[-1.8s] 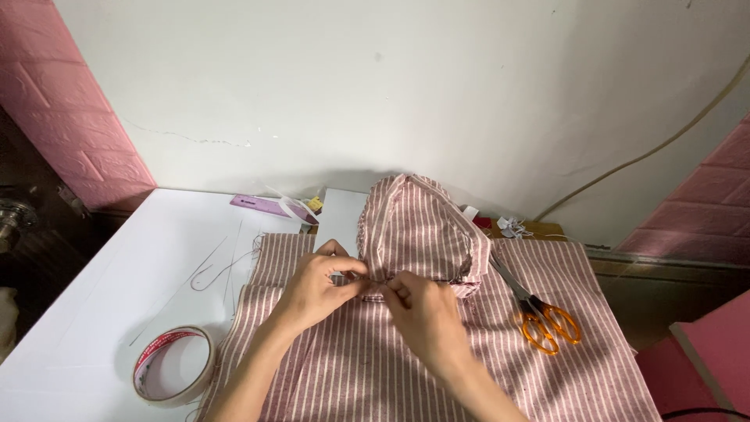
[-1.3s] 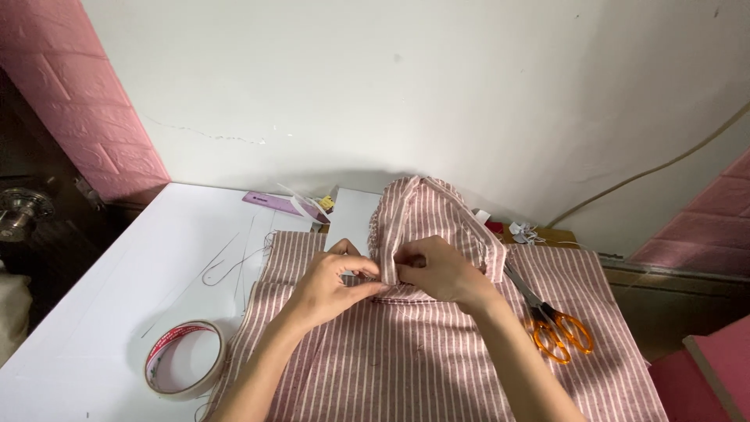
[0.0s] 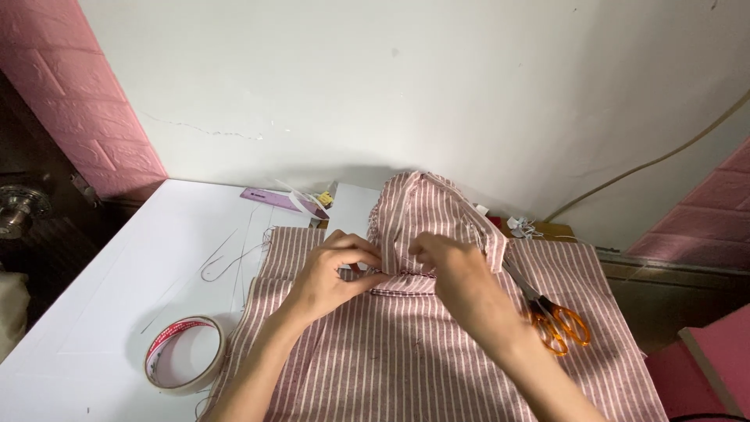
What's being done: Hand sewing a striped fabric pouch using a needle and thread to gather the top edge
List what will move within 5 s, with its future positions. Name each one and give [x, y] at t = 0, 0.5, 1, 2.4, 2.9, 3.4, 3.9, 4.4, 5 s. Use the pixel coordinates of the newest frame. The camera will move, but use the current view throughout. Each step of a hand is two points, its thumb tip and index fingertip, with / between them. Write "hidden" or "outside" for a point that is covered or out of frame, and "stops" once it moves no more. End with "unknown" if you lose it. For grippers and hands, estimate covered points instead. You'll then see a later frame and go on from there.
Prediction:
right hand: [436, 257]/[411, 257] [418, 255]/[394, 259] [426, 251]/[397, 260] [417, 262]/[401, 266] [409, 287]/[396, 286] [376, 402]/[379, 392] [402, 308]/[390, 298] [391, 303]/[389, 297] [392, 300]/[389, 294]

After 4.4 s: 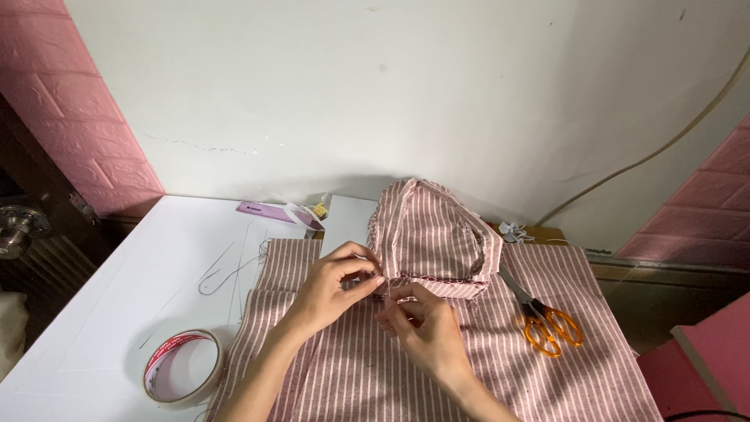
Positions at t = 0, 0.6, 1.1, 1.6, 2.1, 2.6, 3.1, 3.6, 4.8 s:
sewing needle with thread: [388, 292] [388, 289] [387, 288] hidden hidden hidden hidden hidden [405, 271]
right hand: [387, 310]/[384, 305] [388, 307]/[384, 301] [387, 302]/[386, 296] [391, 302]/[389, 294] [388, 301]/[387, 294] [391, 294]/[393, 292] [407, 260]/[397, 258] [402, 272]/[395, 271] [418, 254]/[405, 260]

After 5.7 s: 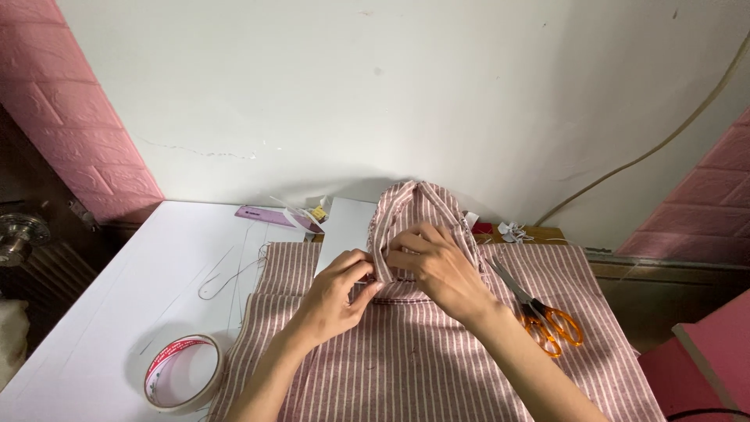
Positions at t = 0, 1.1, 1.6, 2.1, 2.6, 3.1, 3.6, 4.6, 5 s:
right hand: [416, 258]/[393, 272] [412, 256]/[397, 270] [402, 289]/[383, 285] [383, 366]/[368, 360] [397, 322]/[386, 314] [392, 306]/[384, 298] [389, 304]/[382, 298] [403, 274]/[402, 270] [468, 233]/[459, 237]

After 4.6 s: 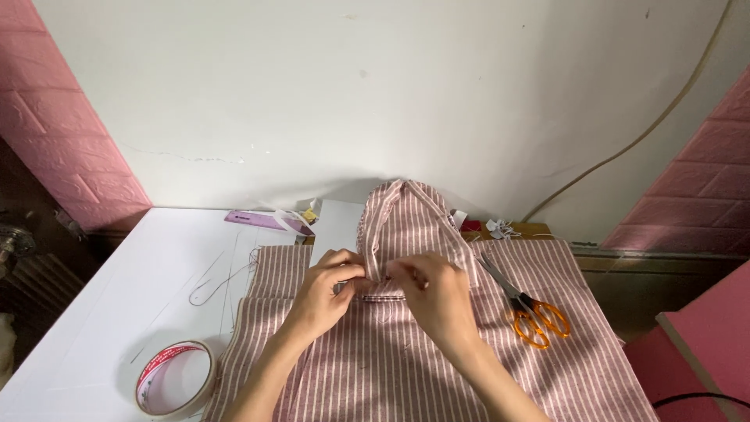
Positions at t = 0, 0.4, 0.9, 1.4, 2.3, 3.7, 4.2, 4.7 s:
sewing needle with thread: hidden hidden hidden [384, 289] [381, 287] [386, 280] [395, 279] [396, 277]
left hand: [360, 284]/[367, 280] [369, 281]/[367, 284] [368, 285]/[368, 282] [374, 285]/[365, 287] [376, 286]/[362, 296] [371, 289]/[374, 294] [370, 288]/[368, 299] [368, 286]/[371, 291]
right hand: [396, 272]/[395, 268] [457, 228]/[449, 233] [466, 253]/[458, 250] [385, 304]/[381, 301] [380, 297]/[378, 300] [396, 287]/[394, 281] [407, 290]/[405, 287] [408, 296]/[407, 296]

